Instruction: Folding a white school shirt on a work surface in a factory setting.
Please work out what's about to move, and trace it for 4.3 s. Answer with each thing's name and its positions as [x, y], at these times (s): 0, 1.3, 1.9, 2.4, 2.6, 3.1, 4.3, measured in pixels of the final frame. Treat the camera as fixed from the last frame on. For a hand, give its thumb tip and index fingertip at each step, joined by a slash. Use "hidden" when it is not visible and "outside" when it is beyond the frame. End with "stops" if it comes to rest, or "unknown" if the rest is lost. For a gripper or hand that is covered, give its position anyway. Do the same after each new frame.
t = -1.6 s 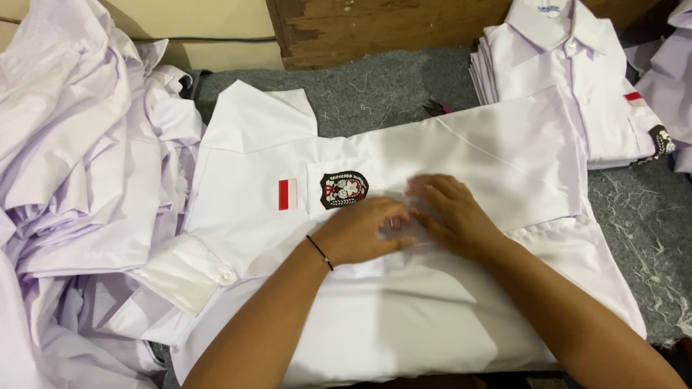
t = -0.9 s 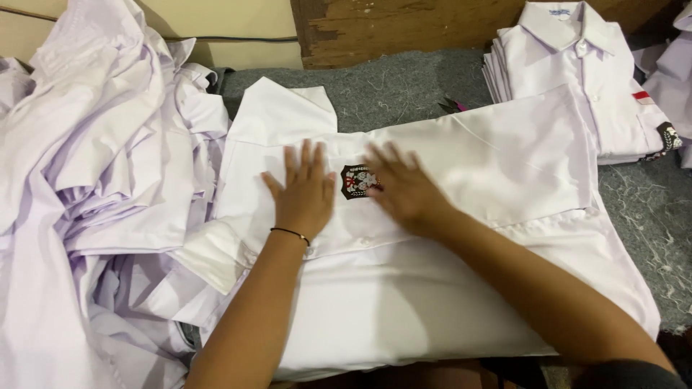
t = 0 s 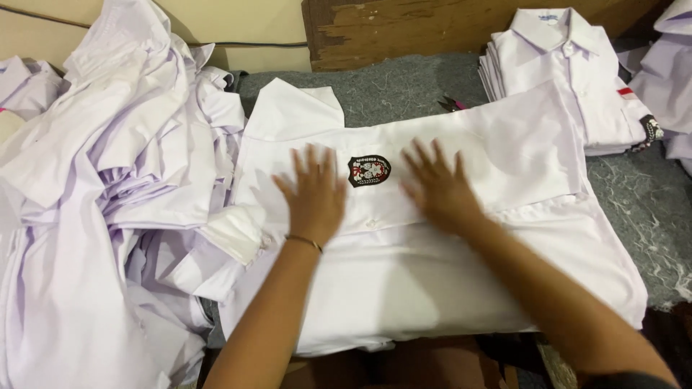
white school shirt with badge and flag patch: [424, 219] [424, 219] [424, 219] [424, 219] [424, 219] [424, 219] [418, 205]
left hand: [341, 180]/[329, 151] [335, 353]/[342, 345] [341, 343]/[337, 336] [344, 319]/[335, 275] [294, 325]/[278, 279] [317, 340]/[307, 298] [345, 321]/[339, 279]
right hand: [406, 185]/[403, 153] [413, 343]/[396, 323] [407, 324]/[393, 299] [429, 290]/[427, 249] [519, 270]/[527, 228] [510, 267]/[514, 235] [584, 194]/[592, 204]

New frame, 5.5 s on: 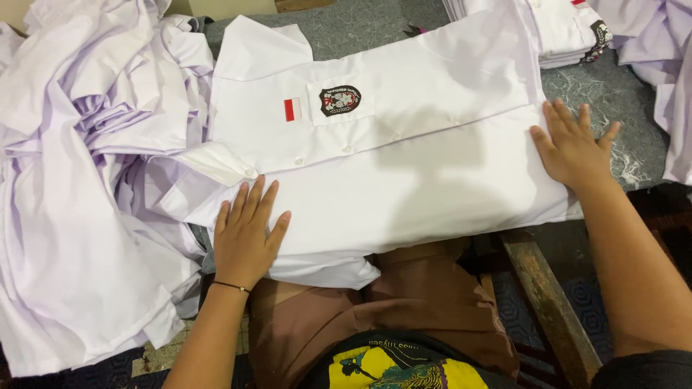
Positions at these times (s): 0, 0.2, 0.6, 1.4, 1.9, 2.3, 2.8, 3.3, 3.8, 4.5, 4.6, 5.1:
right hand: [533, 125]/[548, 105] [520, 125]/[553, 96] [363, 205]/[356, 168] [420, 174]/[412, 161] [367, 200]/[365, 162] [511, 149]/[526, 121] [332, 209]/[330, 170] [498, 150]/[507, 118] [455, 160]/[471, 120] [521, 137]/[532, 114] [519, 128]/[524, 114] [392, 136]/[384, 112]

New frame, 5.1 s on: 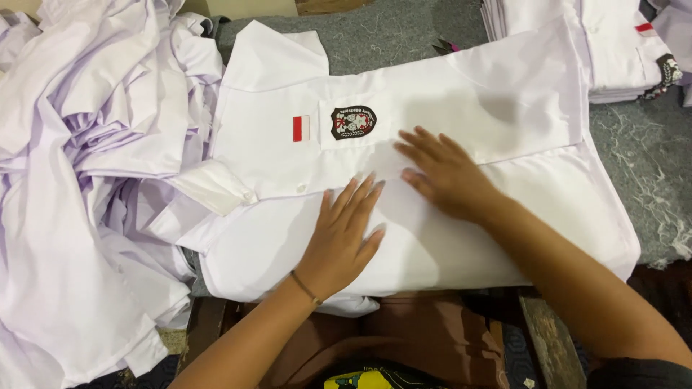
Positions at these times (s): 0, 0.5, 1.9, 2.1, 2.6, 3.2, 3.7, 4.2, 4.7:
left hand: [382, 232]/[381, 187] [357, 203]/[345, 165] [280, 109]/[258, 90] [318, 101]/[313, 67] [307, 101]/[295, 81] [303, 103]/[283, 79] [319, 133]/[300, 108] [296, 132]/[287, 105] [335, 233]/[320, 187]
right hand: [403, 175]/[397, 146] [463, 167]/[465, 127] [428, 83]/[445, 57] [366, 104]/[363, 74] [416, 95]/[415, 70] [395, 111]/[398, 84] [392, 134]/[394, 104] [458, 120]/[465, 99] [392, 213]/[400, 169]

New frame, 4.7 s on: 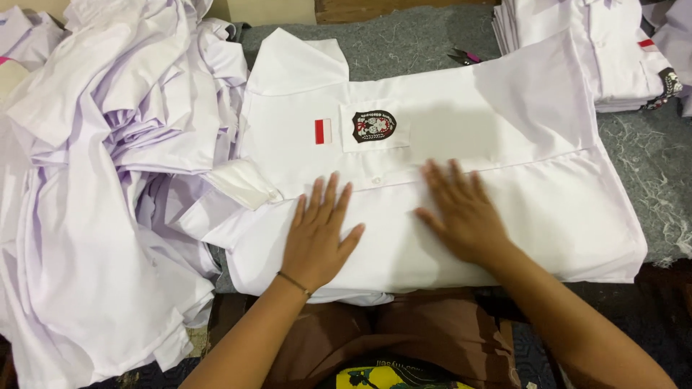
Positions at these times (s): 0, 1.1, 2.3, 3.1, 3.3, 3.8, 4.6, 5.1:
white school shirt with badge and flag patch: [422, 177] [422, 177] [422, 177] [422, 177] [422, 177] [425, 172] [427, 162] [426, 165]
left hand: [364, 229]/[349, 186] [354, 260]/[338, 214] [366, 252]/[350, 208] [308, 260]/[295, 226] [391, 249]/[378, 205] [400, 217]/[402, 185] [427, 167]/[427, 162] [426, 170]/[426, 166]
right hand: [416, 212]/[424, 170] [427, 239]/[421, 196] [407, 247]/[400, 205] [498, 224]/[504, 188] [393, 252]/[391, 209] [445, 204]/[445, 180] [439, 175]/[439, 168] [435, 174]/[439, 169]

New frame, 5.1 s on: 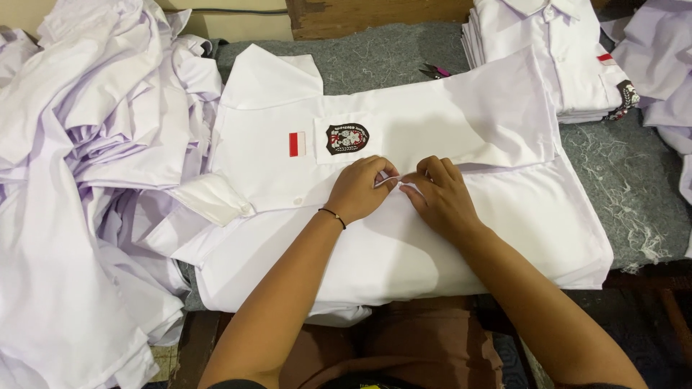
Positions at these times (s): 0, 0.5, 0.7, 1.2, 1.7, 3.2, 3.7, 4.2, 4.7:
white school shirt with badge and flag patch: [398, 177] [398, 180] [397, 179] [395, 182] [393, 182] [392, 188] stops
left hand: [394, 183]/[394, 178] [394, 186]/[394, 181] [394, 185]/[395, 179] [393, 187]/[393, 184] [396, 185]/[394, 186] [389, 186]/[395, 187] [376, 205]/[388, 201] [309, 258]/[321, 223] [281, 264]/[275, 222]
right hand: [403, 186]/[407, 182] [406, 186]/[411, 182] [402, 186]/[404, 173] [406, 186]/[409, 181] [406, 185]/[409, 183] [408, 188]/[410, 192] [405, 196]/[399, 189] [469, 213]/[469, 175] [521, 172]/[509, 158]

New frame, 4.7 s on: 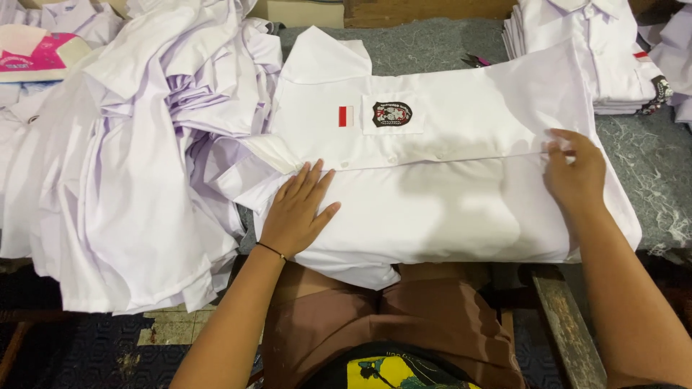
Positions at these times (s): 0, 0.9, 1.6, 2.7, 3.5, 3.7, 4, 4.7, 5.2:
left hand: [336, 206]/[331, 172] [332, 203]/[330, 174] [361, 218]/[360, 185] [379, 210]/[372, 181] [304, 221]/[304, 188] [324, 218]/[319, 191] [351, 228]/[345, 195] [343, 229]/[337, 194] [379, 173]/[381, 151]
right hand: [558, 145]/[547, 133] [588, 133]/[593, 142] [370, 211]/[363, 187] [374, 214]/[372, 183] [585, 181]/[602, 161] [507, 191]/[523, 162] [418, 220]/[419, 181] [554, 197]/[570, 167] [498, 164]/[501, 139]

